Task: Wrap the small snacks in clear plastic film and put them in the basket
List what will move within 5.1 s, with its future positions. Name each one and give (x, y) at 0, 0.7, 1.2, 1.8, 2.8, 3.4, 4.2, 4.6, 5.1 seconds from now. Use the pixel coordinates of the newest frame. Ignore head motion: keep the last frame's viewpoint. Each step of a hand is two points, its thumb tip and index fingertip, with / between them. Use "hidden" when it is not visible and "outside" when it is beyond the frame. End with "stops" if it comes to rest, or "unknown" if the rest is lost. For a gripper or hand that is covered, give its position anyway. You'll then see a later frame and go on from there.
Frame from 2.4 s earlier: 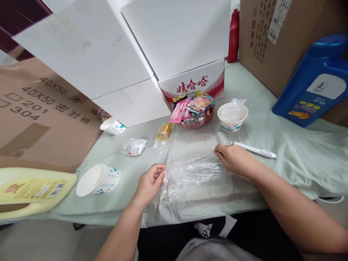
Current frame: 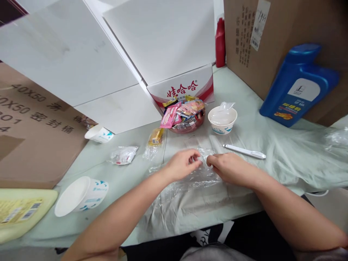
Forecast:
clear plastic film: (190, 180) (195, 168) (196, 165) (192, 173) (182, 168) (189, 168) (183, 171) (181, 173) (180, 172)
left hand: (200, 161)/(200, 157) (192, 158)/(193, 161) (193, 150)/(192, 151) (196, 152)/(195, 153) (161, 168)/(158, 162) (182, 187)/(185, 168) (151, 201)/(155, 203) (148, 180)/(147, 177) (144, 175)/(145, 170)
right hand: (216, 167)/(209, 167) (210, 164)/(212, 148) (218, 158)/(214, 147) (206, 161)/(200, 154) (207, 165)/(203, 151) (209, 164)/(207, 149) (217, 175)/(216, 180) (211, 161)/(210, 164) (208, 158)/(209, 154)

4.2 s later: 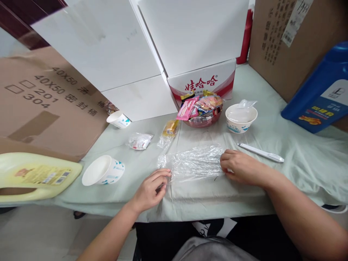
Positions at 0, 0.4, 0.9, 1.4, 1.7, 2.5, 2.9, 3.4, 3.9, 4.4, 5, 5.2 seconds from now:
clear plastic film: (196, 162) (192, 164) (191, 164) (207, 171) (211, 172) (200, 163) (203, 167) (201, 168) (200, 169) (201, 171) (201, 171) (201, 168)
left hand: (163, 185)/(166, 188) (162, 166)/(160, 164) (158, 161)/(158, 157) (213, 206)/(213, 179) (213, 216)/(221, 185) (199, 183)/(202, 173) (204, 188)/(208, 188) (205, 191)/(209, 190) (195, 184)/(201, 179) (191, 166)/(197, 164) (196, 178)/(203, 176) (193, 175)/(201, 175)
right hand: (230, 171)/(227, 176) (225, 157)/(223, 159) (220, 154)/(222, 150) (229, 192)/(224, 189) (214, 166)/(212, 167) (206, 158)/(201, 146) (203, 164)/(201, 150) (205, 166)/(199, 150) (204, 178)/(195, 160) (214, 187)/(210, 184) (207, 166)/(203, 165) (205, 160)/(205, 161)

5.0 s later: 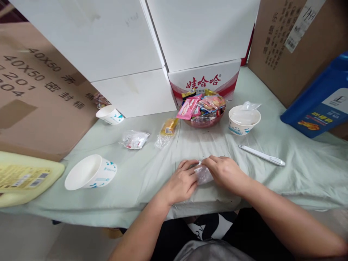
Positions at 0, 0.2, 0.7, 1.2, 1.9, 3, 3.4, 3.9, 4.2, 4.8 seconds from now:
clear plastic film: (203, 173) (203, 170) (207, 168) (205, 165) hidden (248, 110) stops
clear plastic film: (165, 137) (165, 137) (165, 137) (165, 137) (165, 137) (168, 133) (193, 167) (204, 163) stops
yellow snack packet: (169, 128) (169, 128) (169, 128) (169, 128) (169, 128) (167, 129) (195, 162) (202, 156) stops
left hand: (197, 181)/(205, 178) (194, 178)/(203, 178) (201, 184)/(206, 182) (195, 174)/(201, 175) (255, 119)/(243, 121) (166, 145)/(167, 145) (182, 165)/(178, 166) (198, 165)/(198, 156) (204, 167)/(205, 159) (205, 169)/(199, 158)
right hand: (210, 169)/(205, 167) (207, 162)/(206, 163) (213, 155)/(212, 156) (209, 161)/(208, 161) (210, 166)/(209, 159) (208, 169)/(207, 161) (206, 169)/(201, 146) (206, 161)/(209, 157) (216, 165)/(213, 151) (217, 163)/(213, 158)

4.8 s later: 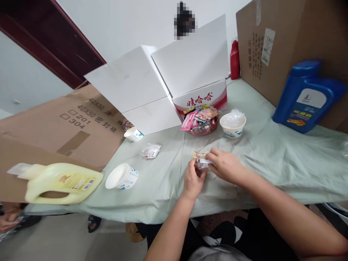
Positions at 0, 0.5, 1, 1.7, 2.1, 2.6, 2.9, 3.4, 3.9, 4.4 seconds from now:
clear plastic film: (202, 162) (213, 159) (193, 170) (207, 171) (197, 168) (200, 164) (200, 163) (202, 163) (206, 172) (204, 165)
yellow snack packet: (200, 157) (204, 158) (198, 165) (202, 156) (178, 128) (201, 106) stops
white utility knife: (259, 152) (262, 151) (250, 151) stops
left hand: (204, 169)/(198, 160) (194, 165)/(192, 160) (175, 173)/(178, 172) (196, 168)/(200, 155) (179, 131)/(177, 128) (196, 102)/(193, 105) (200, 128)/(200, 129) (181, 196)/(186, 189) (181, 178)/(182, 185) (180, 173)/(179, 167)
right hand: (212, 162)/(209, 159) (228, 151)/(227, 144) (210, 171)/(209, 174) (214, 204)/(210, 196) (212, 205)/(211, 199) (212, 203)/(207, 194) (216, 197)/(208, 193) (226, 181)/(222, 186) (225, 173)/(216, 173) (222, 153)/(219, 152)

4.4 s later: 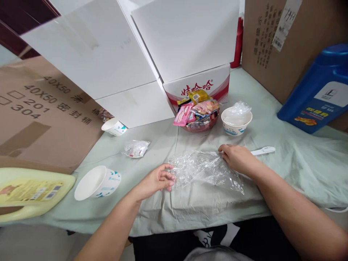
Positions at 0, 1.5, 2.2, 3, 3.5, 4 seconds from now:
clear plastic film: (203, 170) (196, 167) (197, 171) (197, 168) (199, 165) (207, 168)
left hand: (175, 180)/(173, 170) (164, 177)/(158, 163) (164, 184)/(163, 170) (168, 169)/(165, 162) (173, 172)/(175, 170) (189, 183)/(192, 168)
right hand: (223, 154)/(219, 151) (233, 175)/(222, 164) (228, 170)/(225, 163) (234, 169)/(225, 163) (231, 167)/(223, 162) (231, 160)/(227, 151)

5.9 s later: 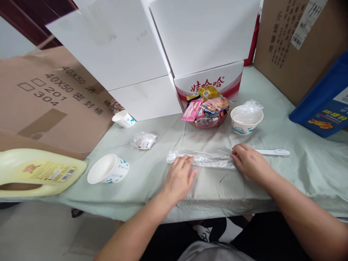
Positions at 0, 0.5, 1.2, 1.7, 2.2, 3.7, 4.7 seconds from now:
clear plastic film: (203, 159) (216, 172) (213, 163) (212, 164) (213, 166) (211, 166) (215, 166)
left hand: (192, 168)/(193, 156) (217, 214)/(230, 191) (213, 199)/(217, 175) (211, 194)/(216, 175) (204, 165)/(208, 164) (204, 163)/(208, 163) (207, 169)/(210, 170)
right hand: (233, 155)/(232, 158) (226, 157)/(218, 157) (222, 152)/(214, 150) (219, 164)/(208, 160) (219, 163)/(208, 161) (223, 177)/(222, 174) (217, 158)/(219, 158)

